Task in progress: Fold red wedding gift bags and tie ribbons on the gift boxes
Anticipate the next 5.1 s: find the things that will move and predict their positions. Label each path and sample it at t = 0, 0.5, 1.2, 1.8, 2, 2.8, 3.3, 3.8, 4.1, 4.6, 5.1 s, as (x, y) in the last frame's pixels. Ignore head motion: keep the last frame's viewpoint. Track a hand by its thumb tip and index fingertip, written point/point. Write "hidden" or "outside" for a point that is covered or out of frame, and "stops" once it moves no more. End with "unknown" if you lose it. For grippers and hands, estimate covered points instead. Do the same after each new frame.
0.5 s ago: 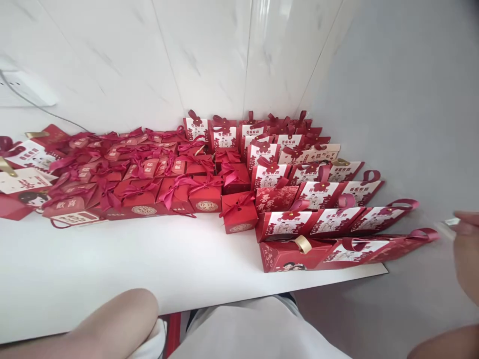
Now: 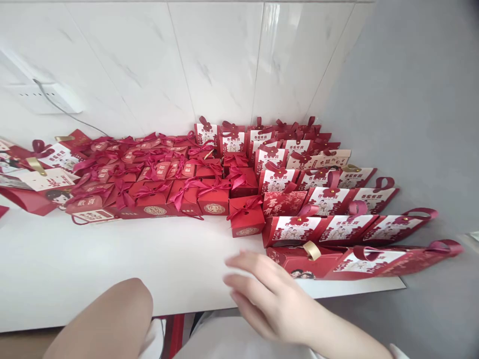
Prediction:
small red gift box with ribbon bow and gold emblem: (246, 216) (245, 216) (236, 202) (219, 200) (223, 197) (218, 203) (225, 204) (226, 209) (227, 208) (201, 193) (197, 195)
right hand: (245, 293)/(230, 283) (233, 238)/(237, 213) (263, 272)/(259, 269) (233, 199)/(226, 192) (241, 195)/(228, 189) (240, 205)/(241, 185) (239, 207)/(236, 193) (238, 208)/(230, 201) (238, 209)/(231, 201) (237, 209)/(237, 194) (230, 213)/(232, 196)

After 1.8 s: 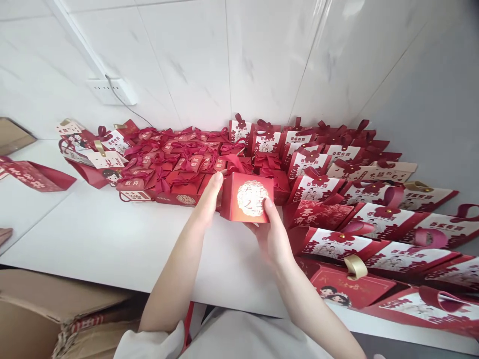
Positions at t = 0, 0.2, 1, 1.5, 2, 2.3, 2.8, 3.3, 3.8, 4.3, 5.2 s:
small red gift box with ribbon bow and gold emblem: (247, 196) (252, 194) (246, 199) (253, 202) (253, 207) (255, 206) (230, 187) (226, 188) (241, 196) (233, 228) (243, 244)
left hand: (220, 172)/(232, 171) (225, 179)/(242, 179) (233, 197)/(224, 173) (214, 205)/(212, 180) (213, 217)/(237, 202) (223, 225)/(225, 189) (206, 203)/(210, 189) (198, 196)/(213, 190) (221, 211)/(219, 191) (232, 247)/(230, 226) (227, 243)/(227, 251)
right hand: (267, 198)/(258, 190) (277, 195)/(261, 187) (276, 206)/(277, 185) (273, 208)/(270, 192) (271, 209)/(261, 199) (270, 209)/(262, 199) (270, 209)/(270, 193) (262, 212)/(265, 195) (255, 220)/(267, 196) (246, 253)/(255, 227) (258, 242)/(260, 230)

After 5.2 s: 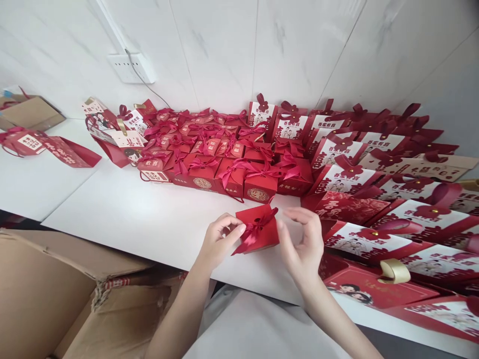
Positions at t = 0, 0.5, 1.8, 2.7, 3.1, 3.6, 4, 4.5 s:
small red gift box with ribbon bow and gold emblem: (256, 228) (256, 224) (260, 224) (256, 217) (257, 217) (256, 224) stops
left hand: (243, 225)/(242, 233) (240, 217)/(246, 225) (245, 210)/(240, 209) (240, 203)/(235, 196) (242, 207)/(240, 207) (238, 203)/(235, 215) (234, 202)/(235, 218) (247, 214)/(232, 220)
right hand: (276, 227)/(279, 215) (252, 243)/(250, 237) (273, 231)/(275, 233) (278, 211)/(278, 209) (281, 210)/(284, 209) (280, 211)/(282, 209) (285, 218)/(285, 212) (283, 213)/(281, 206)

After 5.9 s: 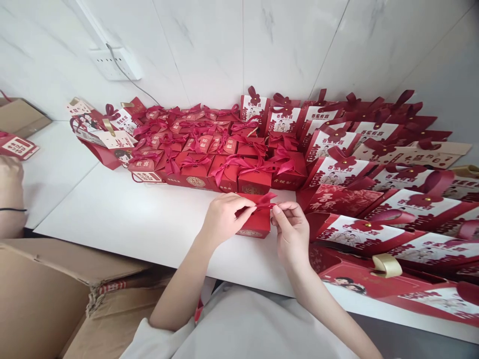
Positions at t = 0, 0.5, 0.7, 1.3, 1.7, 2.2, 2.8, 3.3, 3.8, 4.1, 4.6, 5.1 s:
left hand: (255, 208)/(256, 211) (254, 202)/(253, 210) (255, 205)/(255, 213) (255, 210)/(255, 209) (246, 208)/(247, 214) (249, 209)/(250, 215) (246, 207)/(247, 211) (249, 206)/(247, 213) (247, 206)/(247, 214) (250, 208)/(249, 214) (229, 201)/(226, 206) (228, 203)/(227, 204)
right hand: (274, 207)/(280, 209) (265, 211)/(269, 206) (264, 210)/(267, 201) (266, 206)/(267, 202) (264, 210)/(268, 200) (261, 207)/(269, 199) (261, 210)/(265, 213) (261, 205)/(264, 199) (270, 203)/(267, 200) (265, 203)/(266, 199) (264, 204)/(265, 203) (263, 206)/(269, 201)

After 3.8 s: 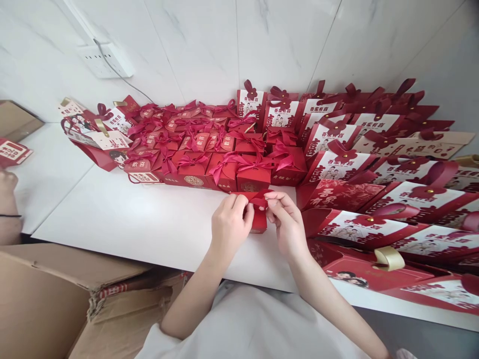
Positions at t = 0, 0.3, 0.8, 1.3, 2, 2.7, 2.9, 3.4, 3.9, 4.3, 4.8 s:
small red gift box with ribbon bow and gold emblem: (256, 212) (256, 213) (246, 212) (245, 213) (245, 211) stops
left hand: (246, 204)/(247, 212) (250, 206)/(249, 213) (229, 200)/(226, 205) (227, 202)/(226, 203) (227, 200)/(224, 186) (227, 202)/(227, 195) (227, 203)/(227, 198) (238, 204)/(237, 213) (232, 199)/(231, 207) (230, 192)/(232, 205) (219, 197)/(218, 194)
right hand: (270, 201)/(267, 198) (265, 201)/(266, 197) (264, 202)/(265, 200) (263, 204)/(269, 198) stops

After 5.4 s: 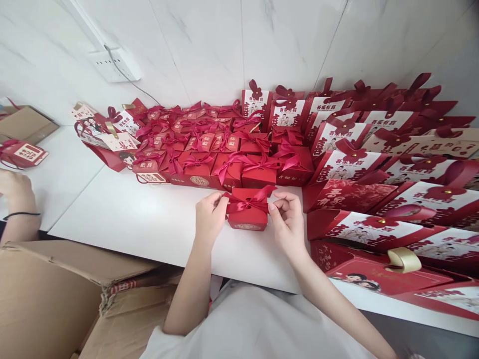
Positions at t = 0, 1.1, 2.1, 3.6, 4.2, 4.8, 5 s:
small red gift box with ribbon bow and gold emblem: (248, 208) (254, 209) (252, 208) (263, 175) (255, 186) (244, 194) (252, 194)
left hand: (226, 199)/(221, 211) (224, 188)/(236, 210) (257, 236)/(247, 204) (242, 185)/(271, 184) (232, 187)/(255, 183) (222, 202)/(231, 179) (238, 205)/(223, 177)
right hand: (271, 204)/(276, 197) (283, 202)/(281, 220) (283, 206)/(269, 192) (271, 202)/(292, 176) (253, 212)/(287, 182) (263, 221)/(287, 185) (267, 212)/(292, 184)

